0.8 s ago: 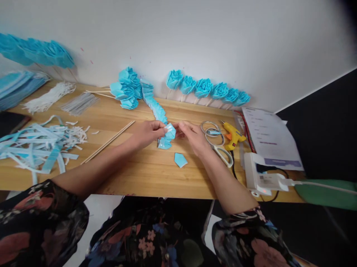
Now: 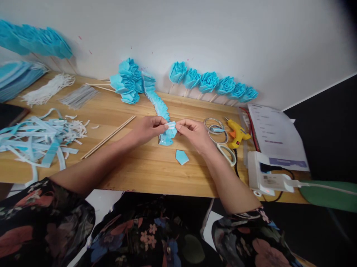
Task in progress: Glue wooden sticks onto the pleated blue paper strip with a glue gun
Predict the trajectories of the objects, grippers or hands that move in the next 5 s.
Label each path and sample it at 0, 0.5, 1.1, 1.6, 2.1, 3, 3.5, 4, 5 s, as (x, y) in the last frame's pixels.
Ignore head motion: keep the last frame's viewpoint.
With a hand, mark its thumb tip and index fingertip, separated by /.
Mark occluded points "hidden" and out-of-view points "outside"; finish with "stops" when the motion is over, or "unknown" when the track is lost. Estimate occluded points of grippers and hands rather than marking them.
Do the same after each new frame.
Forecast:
left hand: (171, 128)/(166, 131) (169, 127)/(167, 130) (169, 127)/(168, 127) (166, 128)/(169, 129) (161, 118)/(163, 121) (158, 127)/(160, 126) (169, 130)/(166, 132) (166, 130)/(164, 132) (165, 127)/(168, 127)
right hand: (172, 124)/(174, 130) (173, 126)/(172, 127) (172, 127)/(170, 129) (172, 128)/(170, 131) (176, 123)/(175, 126) (172, 123)/(173, 121) (168, 129)/(172, 132) (170, 130)/(172, 135) (173, 127)/(171, 128)

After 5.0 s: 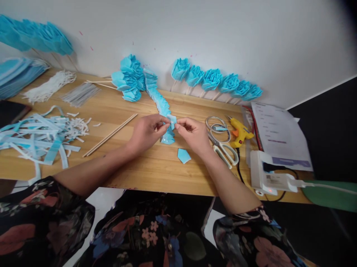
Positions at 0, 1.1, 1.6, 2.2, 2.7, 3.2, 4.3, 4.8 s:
blue pentagon paper petal: (172, 122) (173, 123) (176, 120) (176, 123) (170, 133) (169, 131) (181, 117) (172, 132)
left hand: (167, 125)/(170, 126) (165, 122)/(165, 126) (58, 118)/(65, 130) (117, 134)/(119, 128) (158, 137)/(160, 139) (163, 137)/(163, 140) (172, 128)/(173, 133) (170, 120)/(172, 125)
right hand: (175, 126)/(173, 127) (176, 124)/(176, 127) (177, 121)/(179, 123) (179, 122)/(177, 118) (171, 131)/(168, 126) (171, 130)/(169, 125) (184, 116)/(183, 114) (173, 129)/(175, 126)

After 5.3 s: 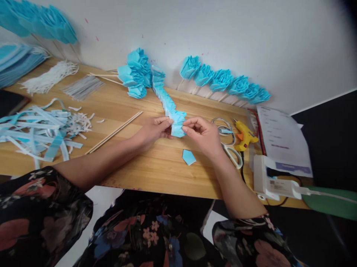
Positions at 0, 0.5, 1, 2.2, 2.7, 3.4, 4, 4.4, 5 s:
left hand: (176, 120)/(179, 126) (178, 122)/(176, 129) (179, 123)/(176, 132) (180, 127)/(174, 131) (180, 129)/(172, 132) (181, 128)/(174, 133) (180, 132)/(173, 133) (178, 130)/(173, 133) (175, 130)/(173, 133)
right hand: (182, 128)/(182, 126) (183, 127)/(182, 127) (183, 127)/(182, 127) (177, 128)/(183, 133) stops

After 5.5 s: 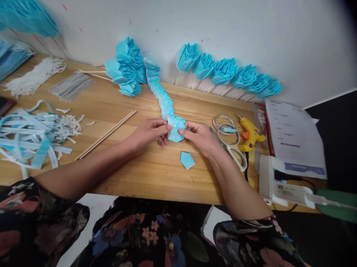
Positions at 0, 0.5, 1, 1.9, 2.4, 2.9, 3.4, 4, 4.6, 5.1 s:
right hand: (173, 132)/(178, 134) (175, 129)/(179, 135) (172, 138)/(175, 135) (173, 135)/(176, 136) (172, 132)/(177, 135) (179, 128)/(180, 135) (174, 131)/(179, 133) (174, 130)/(177, 134) (176, 130)/(179, 133) (172, 136)/(176, 134)

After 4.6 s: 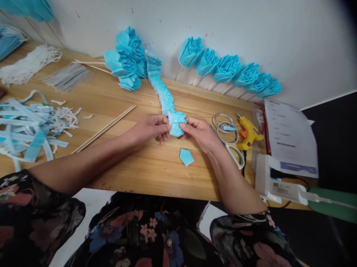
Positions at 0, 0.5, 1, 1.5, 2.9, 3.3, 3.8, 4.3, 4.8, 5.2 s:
blue pentagon paper petal: (176, 131) (175, 130) (176, 130) (177, 132) (169, 149) stops
blue pentagon paper petal: (186, 156) (186, 156) (186, 156) (186, 156) (182, 149) (177, 131) (172, 128) (174, 127) (174, 121) (173, 120)
pleated blue paper strip: (164, 92) (164, 92) (164, 92) (163, 92) (166, 101) (164, 97) stops
left hand: (172, 128)/(168, 131) (174, 128)/(168, 130) (173, 127)/(168, 131) (172, 129)/(167, 133) (168, 132)/(161, 140) (180, 124)/(173, 135) (171, 126)/(168, 129) (176, 134)/(171, 137) (172, 126)/(164, 132) (170, 123)/(163, 129)
right hand: (176, 125)/(179, 129) (173, 131)/(176, 131) (173, 132)/(176, 131) (175, 127)/(180, 130) (182, 145)/(185, 146) (184, 133)/(186, 134) (176, 128)/(178, 131) (174, 127)/(180, 132) (177, 127)/(177, 134) (173, 130)/(179, 133)

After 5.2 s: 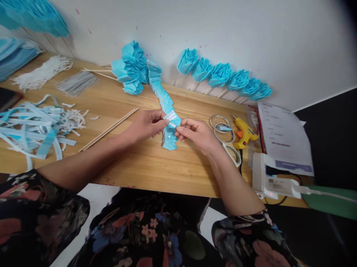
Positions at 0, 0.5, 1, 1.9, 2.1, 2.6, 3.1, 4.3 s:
right hand: (173, 128)/(178, 132) (174, 124)/(179, 130) (175, 128)/(179, 133) (175, 128)/(179, 133) (176, 127)/(180, 131) (177, 124)/(181, 129) (178, 123)/(182, 129) (180, 118)/(178, 128)

